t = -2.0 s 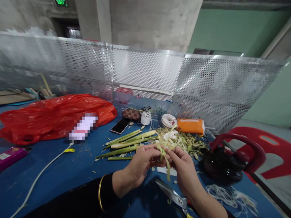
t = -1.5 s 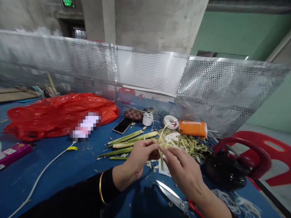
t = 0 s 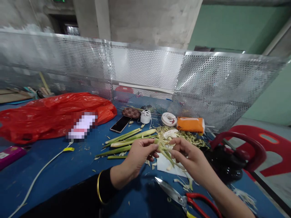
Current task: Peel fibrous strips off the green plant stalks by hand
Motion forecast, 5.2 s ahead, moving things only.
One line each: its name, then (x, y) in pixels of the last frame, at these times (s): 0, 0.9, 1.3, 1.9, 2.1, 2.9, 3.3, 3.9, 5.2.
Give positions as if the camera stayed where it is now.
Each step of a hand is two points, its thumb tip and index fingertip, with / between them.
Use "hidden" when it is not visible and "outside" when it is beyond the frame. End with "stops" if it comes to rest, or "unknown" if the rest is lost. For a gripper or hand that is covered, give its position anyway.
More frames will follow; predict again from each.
green plant stalk: (162, 150) (164, 154) (164, 153) (164, 153) (164, 153) (166, 163) (171, 176) (169, 174) (164, 153)
left hand: (161, 145)/(159, 146) (165, 151)/(161, 152) (166, 152)/(164, 153) (163, 151)/(161, 149) (164, 153)/(161, 151) (165, 164)/(166, 165) (172, 181)/(171, 182) (172, 182)/(172, 183) (164, 152)/(164, 157)
right hand: (170, 150)/(169, 146) (172, 155)/(159, 156) (173, 152)/(171, 157) (172, 149)/(173, 157) (170, 151)/(172, 160) (167, 154)/(170, 160) (173, 141)/(176, 148) (168, 144)/(170, 150) (169, 144)/(166, 152)

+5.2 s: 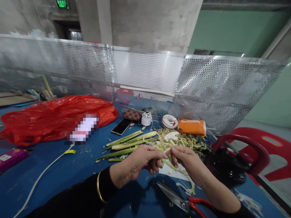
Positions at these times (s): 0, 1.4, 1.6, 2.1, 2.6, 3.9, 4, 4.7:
green plant stalk: (165, 156) (155, 152) (155, 153) (163, 158) (167, 169) (167, 154) (163, 156) (166, 157)
left hand: (166, 155)/(165, 160) (161, 143)/(162, 150) (161, 144)/(161, 147) (171, 161)/(167, 168) (172, 174)/(172, 177) (167, 152)/(166, 161) (164, 147)/(165, 158) (169, 154)/(162, 160)
right hand: (170, 147)/(167, 154) (153, 170)/(158, 182) (153, 178)/(157, 190) (167, 151)/(170, 161) (173, 149)/(170, 147) (173, 152)/(174, 158) (167, 160)/(171, 164) (172, 160)/(180, 169)

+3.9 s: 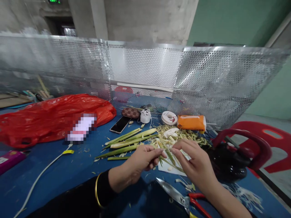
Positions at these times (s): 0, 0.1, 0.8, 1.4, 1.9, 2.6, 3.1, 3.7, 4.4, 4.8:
green plant stalk: (166, 151) (161, 153) (165, 155) (160, 150) (163, 156) (161, 156) (160, 152) (159, 154) (157, 152) (154, 172)
left hand: (166, 149)/(165, 158) (163, 144)/(164, 155) (168, 151)/(161, 158) (159, 141)/(161, 150) (169, 155)/(166, 163) (167, 151)/(163, 162) (168, 152)/(167, 152) (166, 149)/(164, 150) (162, 148)/(160, 153) (161, 161)/(157, 162)
right hand: (172, 149)/(173, 156) (166, 158)/(170, 161) (171, 157)/(179, 166) (170, 154)/(177, 164) (164, 150)/(168, 158) (170, 144)/(172, 155) (159, 157)/(159, 166) (159, 161)/(163, 172) (155, 163)/(162, 174) (152, 179)/(159, 189)

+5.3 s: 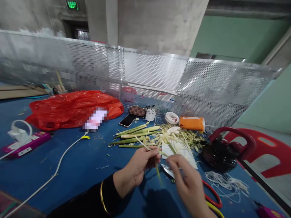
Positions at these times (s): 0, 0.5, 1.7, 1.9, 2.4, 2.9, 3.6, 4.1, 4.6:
green plant stalk: (158, 156) (163, 158) (164, 163) (165, 164) (164, 164) (161, 159) (165, 168) (166, 175) (163, 167)
left hand: (161, 151)/(160, 150) (166, 157)/(167, 157) (169, 159)/(167, 159) (169, 160)/(170, 163) (168, 161)/(167, 164) (167, 157)/(164, 156) (170, 171)/(169, 176) (171, 182)/(170, 188) (167, 156)/(170, 166)
right hand: (171, 162)/(167, 167) (167, 156)/(164, 164) (170, 160)/(168, 166) (170, 160)/(168, 167) (167, 160)/(167, 167) (165, 159)/(168, 169) (172, 159)/(169, 159) (166, 165)/(169, 173) (173, 156)/(169, 157)

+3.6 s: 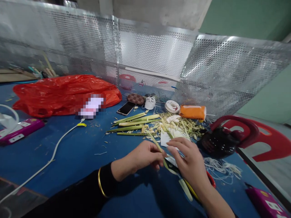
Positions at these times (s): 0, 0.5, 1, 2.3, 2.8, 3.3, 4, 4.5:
green plant stalk: (163, 155) (164, 161) (160, 154) (161, 150) (161, 151) (161, 149) (159, 146) (156, 148)
left hand: (167, 158)/(166, 162) (169, 169)/(167, 174) (165, 143)/(168, 153) (168, 146)/(165, 144) (166, 146)/(164, 143) (165, 145)/(164, 149) (161, 139)/(159, 145) (160, 134)/(162, 146)
right hand: (170, 147)/(167, 146) (164, 152)/(166, 160) (172, 143)/(167, 144) (162, 151)/(163, 161) (161, 153)/(164, 163) (168, 143)/(163, 146) (162, 149)/(161, 149) (184, 142)/(178, 146)

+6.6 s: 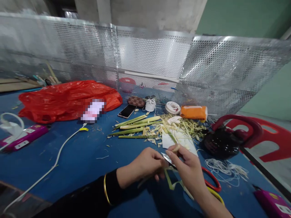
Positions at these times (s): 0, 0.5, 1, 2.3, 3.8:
green plant stalk: (165, 170) (155, 150) (155, 146) (158, 153) (160, 149)
left hand: (169, 166)/(166, 173) (163, 141)/(161, 149) (159, 140)/(160, 143) (168, 148)/(164, 155) (160, 142)/(162, 142)
right hand: (167, 152)/(169, 158) (162, 163)/(155, 160) (161, 164)/(154, 161) (161, 162)/(153, 160) (168, 155)/(160, 153)

